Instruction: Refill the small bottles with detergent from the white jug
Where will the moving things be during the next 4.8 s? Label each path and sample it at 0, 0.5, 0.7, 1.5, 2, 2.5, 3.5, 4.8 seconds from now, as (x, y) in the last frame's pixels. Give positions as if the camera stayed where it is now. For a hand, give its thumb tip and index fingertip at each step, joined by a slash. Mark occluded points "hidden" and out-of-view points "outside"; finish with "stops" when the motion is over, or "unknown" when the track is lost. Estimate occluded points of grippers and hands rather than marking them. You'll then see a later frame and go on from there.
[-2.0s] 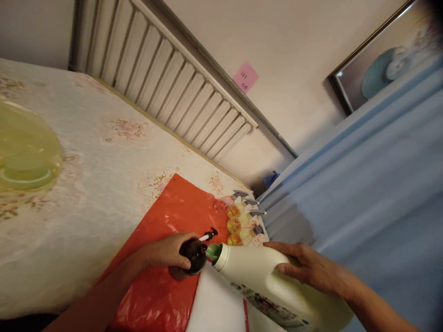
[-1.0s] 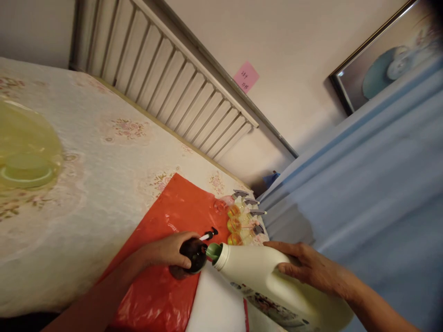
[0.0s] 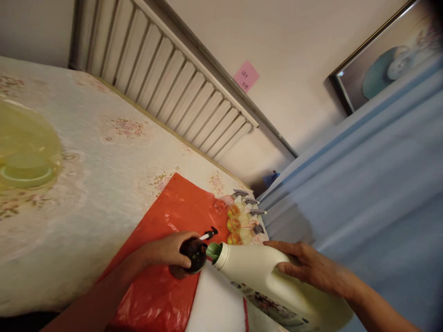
white detergent jug: (277, 285) (277, 284) (277, 284) (277, 285) (277, 284) (277, 286) (271, 289) (197, 203)
dark brown round bottle: (191, 256) (191, 257) (191, 257) (191, 257) (191, 256) (191, 256) (191, 256) (202, 278)
left hand: (188, 266)/(203, 246) (188, 265)/(202, 246) (188, 265)/(202, 246) (187, 266)/(202, 246) (188, 265)/(202, 246) (188, 265)/(202, 245) (188, 266)/(202, 244) (204, 303)/(214, 258)
right hand: (277, 266)/(261, 245) (276, 265)/(261, 244) (277, 266)/(262, 245) (277, 266)/(261, 243) (277, 266)/(262, 244) (277, 266)/(262, 244) (301, 274)/(280, 252) (214, 207)/(216, 195)

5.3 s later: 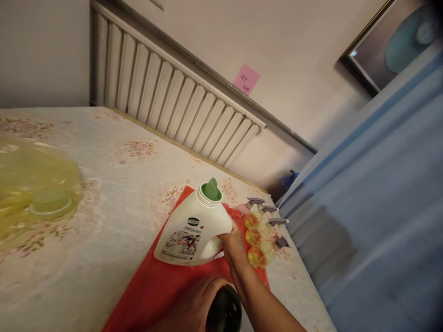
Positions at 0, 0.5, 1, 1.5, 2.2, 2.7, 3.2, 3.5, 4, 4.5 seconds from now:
dark brown round bottle: (224, 313) (223, 311) (212, 289) (205, 284) stops
black pump head with white tube: (228, 249) (228, 249) (228, 249) (228, 249) (228, 249) (230, 249) (232, 244) (241, 232) (259, 233) (241, 252)
left hand: outside/(232, 286) (218, 331)/(230, 290) (208, 305)/(217, 261) (193, 303)/(196, 260) (161, 274)/(158, 279) (162, 275)/(158, 282) (161, 276)/(158, 284) stops
right hand: (215, 229)/(216, 218) (213, 228)/(215, 216) (247, 261)/(249, 248) (252, 331)/(251, 320) (251, 301)/(251, 299) (228, 243)/(228, 256) (231, 237)/(232, 235) (241, 234)/(241, 236) (262, 238)/(265, 244) (245, 262)/(243, 260)

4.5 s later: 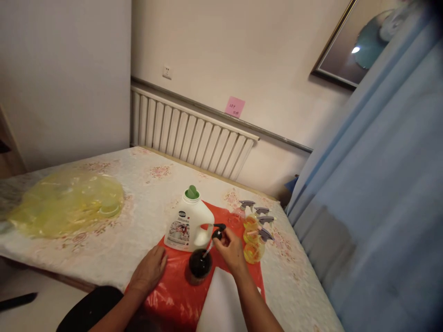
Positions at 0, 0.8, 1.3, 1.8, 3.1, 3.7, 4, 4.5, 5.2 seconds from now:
black pump head with white tube: (217, 234) (207, 250) stops
right hand: (216, 239)/(216, 238) (208, 257)/(206, 254) (207, 258)/(207, 258) (204, 259)/(205, 250) (204, 260)/(204, 252) (205, 261)/(204, 250) (203, 261)/(207, 247) (203, 261)/(205, 245) (204, 259)/(204, 249)

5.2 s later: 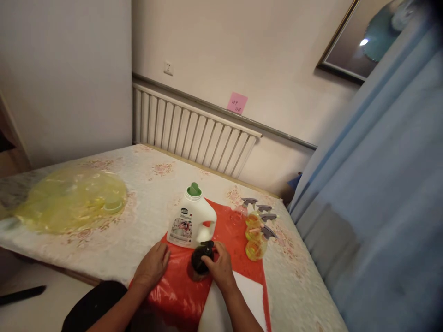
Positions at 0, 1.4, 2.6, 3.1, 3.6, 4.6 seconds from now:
dark brown round bottle: (201, 263) (201, 261) (236, 224) (237, 225) (238, 225) (241, 227)
black pump head with white tube: (209, 247) (209, 245) (244, 212) stops
right hand: (206, 256)/(206, 246) (195, 272)/(208, 244) (232, 224)/(242, 220) unknown

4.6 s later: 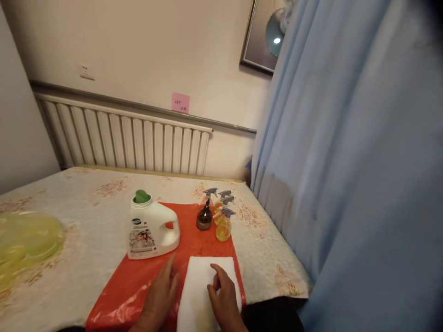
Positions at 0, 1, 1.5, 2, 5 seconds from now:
dark brown round bottle: (204, 219) (204, 219) (204, 219) (204, 219) (181, 256)
black pump head with white tube: (207, 205) (207, 205) (207, 205) (207, 205) (184, 236)
left hand: (174, 272)/(173, 257) (185, 275)/(181, 256) unknown
right hand: (214, 287)/(210, 266) (216, 275)/(216, 245) (216, 275)/(216, 246) (216, 275)/(216, 246) (179, 268)/(187, 240)

